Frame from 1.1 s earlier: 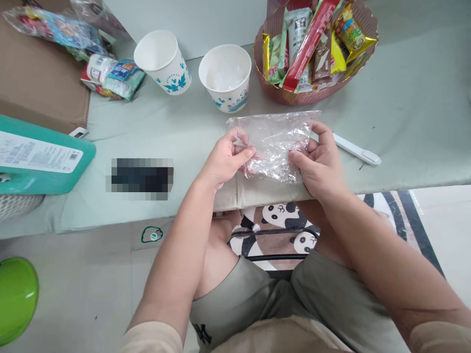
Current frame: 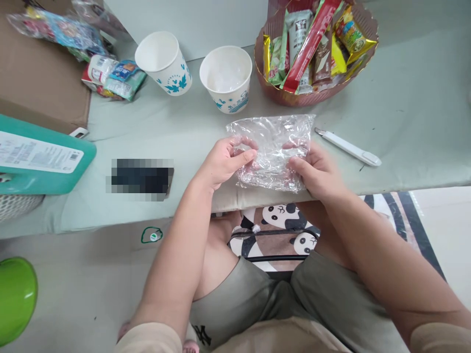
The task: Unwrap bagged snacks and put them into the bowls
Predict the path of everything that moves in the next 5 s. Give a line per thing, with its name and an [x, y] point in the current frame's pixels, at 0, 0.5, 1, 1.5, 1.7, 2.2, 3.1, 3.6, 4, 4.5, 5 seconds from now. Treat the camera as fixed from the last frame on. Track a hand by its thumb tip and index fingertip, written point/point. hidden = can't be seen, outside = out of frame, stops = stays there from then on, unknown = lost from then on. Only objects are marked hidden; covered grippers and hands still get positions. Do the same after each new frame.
clear plastic wrapper: [271, 152] [275, 164] [256, 163] [270, 158] [276, 160] [267, 153] [213, 63] hidden hidden hidden hidden
bundle of blue, red and yellow snack packets: [124, 79] [124, 79] [124, 79] [124, 79] [124, 79] [124, 79] [124, 79] [124, 79] [124, 79] [124, 79] [117, 89]
left hand: [262, 155]/[256, 150] [248, 144]/[248, 153] [249, 146]/[236, 121] [270, 148]/[267, 142] [279, 170]/[274, 153] [265, 151]/[257, 154] [215, 134]/[210, 131] [210, 132]/[204, 130] [196, 134]/[190, 134] [167, 129]/[161, 130] [131, 143]/[126, 145]
right hand: [282, 159]/[281, 151] [298, 150]/[294, 161] unknown

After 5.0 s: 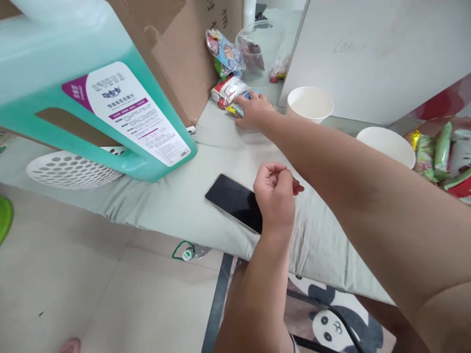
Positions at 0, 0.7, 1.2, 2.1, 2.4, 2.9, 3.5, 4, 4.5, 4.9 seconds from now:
bundle of blue, red and yellow snack packets: [240, 104] [268, 142] [370, 199] [419, 231] [410, 232] [413, 235] [410, 235] [413, 238] [423, 234] [429, 235]
white utility knife: outside outside outside outside outside outside [453, 292] [438, 320] outside outside
clear plastic wrapper: hidden hidden hidden [432, 235] [424, 237] [426, 239] [419, 239] [422, 242] [430, 237] [438, 238]
left hand: [289, 173]/[285, 173] [277, 167]/[272, 165] [320, 169]/[311, 172] [419, 248]/[424, 225] [405, 245]/[417, 229] [415, 252]/[413, 230] [405, 248]/[411, 231] [405, 250]/[414, 234] [417, 247]/[415, 229] [418, 234]/[414, 225]
right hand: [236, 121]/[236, 101] [268, 170]/[258, 152] [387, 215]/[370, 184] unknown

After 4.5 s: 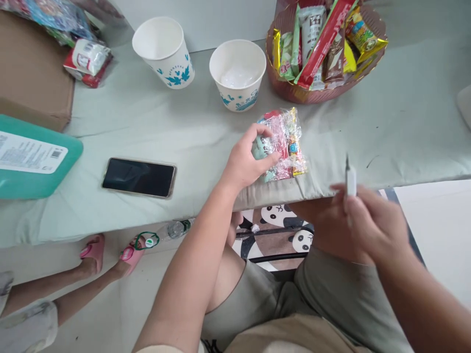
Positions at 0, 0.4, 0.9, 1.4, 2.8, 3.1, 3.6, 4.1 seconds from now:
bundle of blue, red and yellow snack packets: [280, 144] [277, 142] [271, 142] [270, 144] [263, 159] [262, 161] [260, 164] [251, 161]
white utility knife: [324, 172] [342, 146] [344, 153] stops
clear plastic wrapper: [281, 144] [279, 143] [273, 144] [272, 153] [289, 161] [280, 148] [292, 150] [292, 150]
left hand: [277, 157]/[270, 143] [268, 146]/[263, 139] [264, 144]/[261, 137] [263, 139]/[255, 134] [249, 149]/[249, 138] [247, 136]/[246, 142] [216, 123]/[207, 127] [226, 148]/[225, 156]

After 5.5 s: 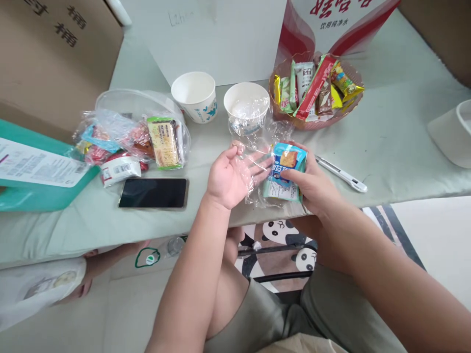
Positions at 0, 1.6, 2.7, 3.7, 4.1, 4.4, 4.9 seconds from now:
bundle of blue, red and yellow snack packets: [285, 173] hidden [333, 78] stops
clear plastic wrapper: [258, 147] [263, 156] [250, 166] [287, 199] [284, 193] [287, 191] [275, 188]
left hand: [241, 146]/[244, 155] [220, 147]/[219, 154] [213, 153]/[214, 168] [250, 163]/[247, 157] [233, 150]/[237, 156] [220, 138]/[223, 149] [255, 171]/[244, 141]

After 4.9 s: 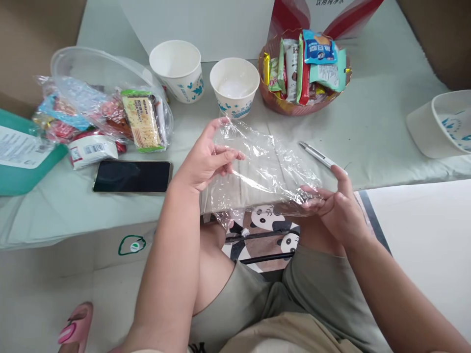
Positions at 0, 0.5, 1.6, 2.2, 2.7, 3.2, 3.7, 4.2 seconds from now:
clear plastic wrapper: [261, 175] [270, 173] [273, 161] [273, 178] [247, 181] [300, 157] [302, 156] [291, 164]
left hand: [240, 154]/[231, 123] [240, 150]/[226, 123] [218, 120]/[209, 127] [238, 129]/[229, 138] [233, 134]/[226, 130] [279, 173]/[274, 132] [281, 174]/[282, 151] [272, 171]/[276, 168]
right hand: [327, 191]/[325, 167] [338, 171]/[339, 163] [344, 167]/[349, 171] [334, 177]/[344, 166] [257, 195]/[266, 196] [306, 162]/[308, 170] [308, 165]/[311, 159] [312, 191]/[311, 181]

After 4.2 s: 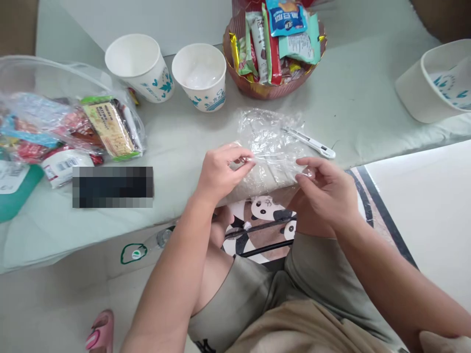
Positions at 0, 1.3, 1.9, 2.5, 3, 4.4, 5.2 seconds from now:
clear plastic wrapper: [271, 152] [271, 178] [256, 172] [242, 154] [207, 136] hidden [142, 87]
green and yellow wrapped cracker pack: [111, 128] [111, 128] [111, 128] [111, 128] [111, 128] [111, 128] [119, 140]
left hand: [252, 162]/[255, 159] [243, 148]/[251, 165] [243, 163]/[251, 138] [231, 151]/[237, 150] [215, 142]/[212, 135] [169, 121]/[171, 134] [21, 177]/[52, 192]
right hand: [296, 177]/[294, 167] [302, 170]/[289, 179] [261, 193]/[262, 195] [249, 156]/[249, 162] [217, 142]/[221, 137] unknown

